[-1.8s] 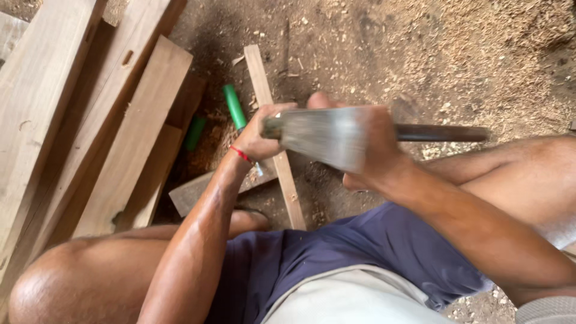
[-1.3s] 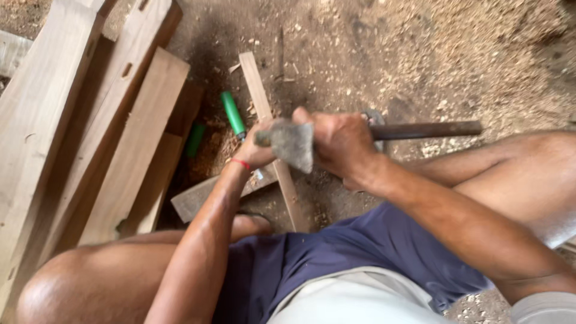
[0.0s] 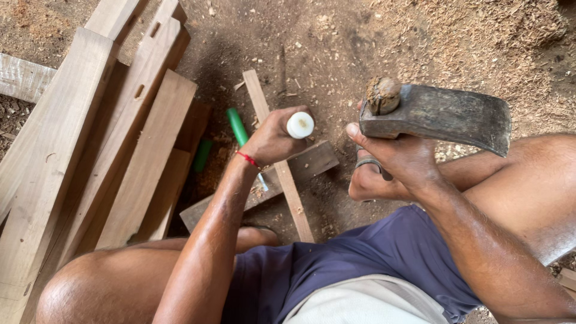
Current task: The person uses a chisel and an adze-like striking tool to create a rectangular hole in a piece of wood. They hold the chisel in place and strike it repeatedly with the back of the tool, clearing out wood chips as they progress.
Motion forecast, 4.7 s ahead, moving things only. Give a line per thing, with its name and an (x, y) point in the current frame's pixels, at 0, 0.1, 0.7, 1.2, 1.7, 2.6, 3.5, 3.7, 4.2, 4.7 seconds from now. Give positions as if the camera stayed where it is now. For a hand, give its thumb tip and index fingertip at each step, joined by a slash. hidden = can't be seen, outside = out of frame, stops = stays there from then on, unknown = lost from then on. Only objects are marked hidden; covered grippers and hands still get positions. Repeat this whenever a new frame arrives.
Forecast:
chisel with white-capped handle: (298, 127) (298, 127) (292, 132) (283, 136) (281, 132) (290, 126) (300, 139) (295, 143) (280, 140) (277, 130)
steel adze with wooden handle: (414, 115) (410, 115) (369, 135) (344, 134) (345, 137) (384, 109) (377, 150) (362, 130) (339, 137) (349, 150)
left hand: (311, 142)/(311, 132) (312, 142)/(313, 132) (306, 146)/(317, 127) (307, 146)/(313, 123) (299, 152)/(307, 129) (305, 143)/(306, 129) (308, 156)/(316, 136) (305, 150)/(317, 130) (302, 149)/(311, 125) (290, 139)/(294, 130)
right hand: (352, 131)/(363, 110) (349, 132)/(360, 119) (324, 139)/(332, 111) (315, 146)/(315, 117) (315, 147)/(313, 119) (339, 141)/(344, 109) (339, 153)/(332, 118) (328, 145)/(326, 119) (317, 143)/(320, 132) (311, 143)/(322, 128)

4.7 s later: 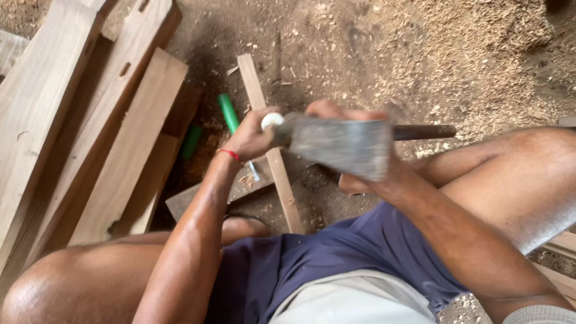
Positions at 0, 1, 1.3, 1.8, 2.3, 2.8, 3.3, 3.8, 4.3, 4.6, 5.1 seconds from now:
chisel with white-capped handle: (271, 122) (291, 129) (284, 135) (289, 136) (292, 130) (278, 138) (286, 108) (290, 126) (279, 130) (271, 124) (251, 101)
steel adze with wooden handle: (342, 142) (410, 99) (340, 131) (351, 122) (362, 114) (331, 135) (363, 98) (379, 85) (341, 133) (333, 135) (367, 111)
left hand: (283, 132)/(288, 123) (299, 145)/(302, 132) (303, 147)/(313, 123) (307, 153)/(315, 125) (302, 145)/(313, 126) (294, 147)/(301, 120) (302, 129)/(306, 110) (298, 139)/(302, 128) (289, 151)/(292, 123) (286, 141)/(285, 129) (266, 113)/(257, 94)
right hand: (305, 134)/(316, 120) (341, 113)/(356, 95) (313, 137)/(316, 123) (313, 151)/(312, 113) (327, 133)/(328, 109) (308, 137)/(304, 123) (324, 112)/(328, 93) (327, 114)/(339, 96) (305, 145)/(304, 132) (306, 148)/(306, 129) (326, 120)/(332, 113)

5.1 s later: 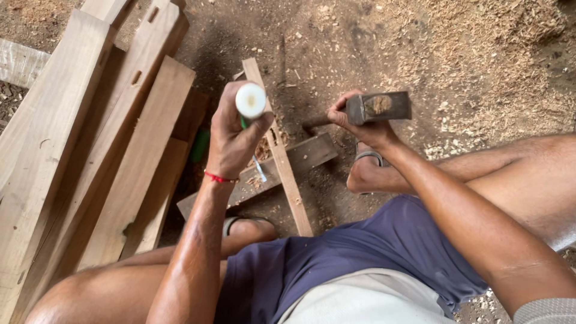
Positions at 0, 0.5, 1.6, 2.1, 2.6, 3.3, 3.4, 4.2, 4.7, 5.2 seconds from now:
chisel with white-capped handle: (251, 103) (259, 147) (251, 144) (258, 147) (260, 148) (259, 145) (259, 144) (254, 143) (265, 150) (269, 141)
steel adze with wooden handle: (371, 109) (369, 109) (367, 107) (366, 106) (367, 107) (365, 110) (365, 111) (357, 125) (326, 125) (351, 145)
left hand: (267, 115)/(257, 96) (284, 153)/(275, 149) (273, 152)/(267, 146) (276, 157)/(272, 149) (276, 159)/(274, 150) (277, 155)/(273, 148) (277, 155)/(273, 148) (279, 155)/(279, 143) (290, 150)/(287, 131) (292, 157)/(290, 140)
right hand: (329, 119)/(336, 111) (326, 123)/(329, 119) (325, 120)/(328, 116) (325, 122)/(327, 116) (325, 122)/(327, 116) (324, 125)/(326, 120) (323, 127)/(325, 120) (334, 145)/(333, 134) (308, 126)/(313, 114) (324, 142)/(330, 134)

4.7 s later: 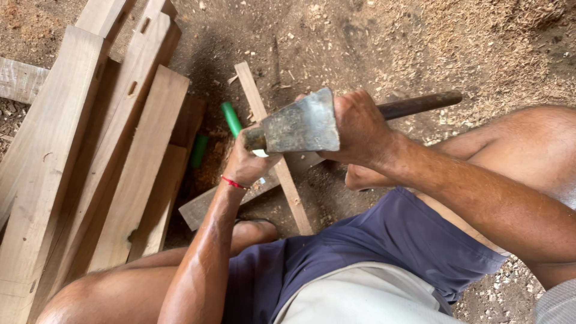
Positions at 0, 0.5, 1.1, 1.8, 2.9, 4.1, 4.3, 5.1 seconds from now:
chisel with white-capped handle: (259, 151) (262, 142) (274, 139) (274, 138) (272, 139) (262, 147) (262, 145) (237, 136)
steel adze with wooden handle: (317, 123) (343, 143) (327, 148) (332, 142) (329, 145) (367, 75) (366, 100) (330, 135)
left hand: (284, 150)/(281, 131) (286, 158)/(283, 140) (289, 147)/(286, 138) (289, 147)/(287, 138) (287, 149)/(286, 139) (279, 155)/(274, 148) (281, 153)/(277, 147) (285, 149)/(281, 127)
right hand: (299, 126)/(303, 113) (316, 141)/(322, 133) (308, 156)/(304, 149) (318, 156)/(310, 146) (331, 165)/(310, 153) (344, 71)/(353, 69) (324, 98)/(332, 94) (307, 136)/(310, 127)

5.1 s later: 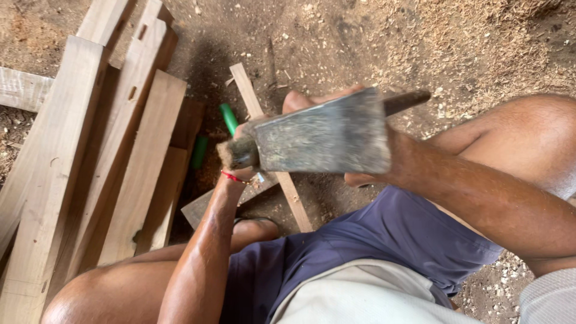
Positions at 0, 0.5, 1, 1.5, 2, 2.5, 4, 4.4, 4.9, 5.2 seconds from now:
chisel with white-capped handle: (230, 137) (210, 130) (236, 154) (238, 153) (236, 151) (243, 150) hidden hidden hidden hidden
steel adze with wooden handle: (324, 133) (391, 122) (424, 31) (412, 40) (389, 52) (337, 88) (292, 143) (298, 141) (291, 136) (296, 131)
left hand: (281, 148)/(276, 126) (241, 134)/(230, 124) (258, 155)/(249, 151) (260, 152)/(253, 150) (259, 152)/(253, 149) (268, 149)/(260, 139) (263, 135)/(261, 123) (273, 124)/(262, 109) (277, 128)/(273, 118) (268, 123)/(268, 116)
right hand: (301, 134)/(304, 125) (324, 122)/(333, 106) (346, 69)/(368, 67) (322, 92)/(344, 98) (314, 104)/(330, 86) (304, 136)/(302, 98) (276, 134)/(288, 124) (273, 131)/(284, 119) (284, 119)/(284, 117) (280, 120)/(285, 118)

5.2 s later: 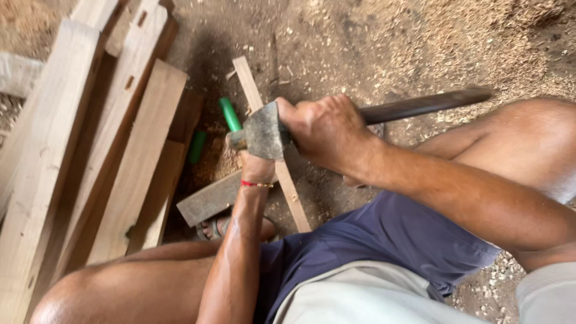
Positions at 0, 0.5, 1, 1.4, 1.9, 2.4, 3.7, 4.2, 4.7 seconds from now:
chisel with white-capped handle: hidden (242, 136) (234, 145) (245, 156) (250, 155) (250, 152) hidden (220, 136) (246, 148)
steel adze with wooden handle: (301, 128) (292, 142) (389, 52) (379, 45) (363, 52) (332, 78) (305, 135) (371, 83) (360, 67)
left hand: (272, 120)/(272, 114) (263, 130)/(265, 132) (261, 142)/(250, 136) (268, 154)/(260, 153) (271, 152)/(265, 152) (272, 152)/(266, 148) (273, 124)/(276, 128) (250, 138)/(227, 119) (267, 155)/(261, 147)
right hand: (285, 117)/(290, 114) (287, 133)/(284, 125) (327, 109)/(334, 76) (325, 97)/(332, 88) (315, 109)/(322, 93) (307, 128)/(307, 95) (286, 123)/(287, 120) (303, 112)/(307, 84) (302, 117)/(305, 97)

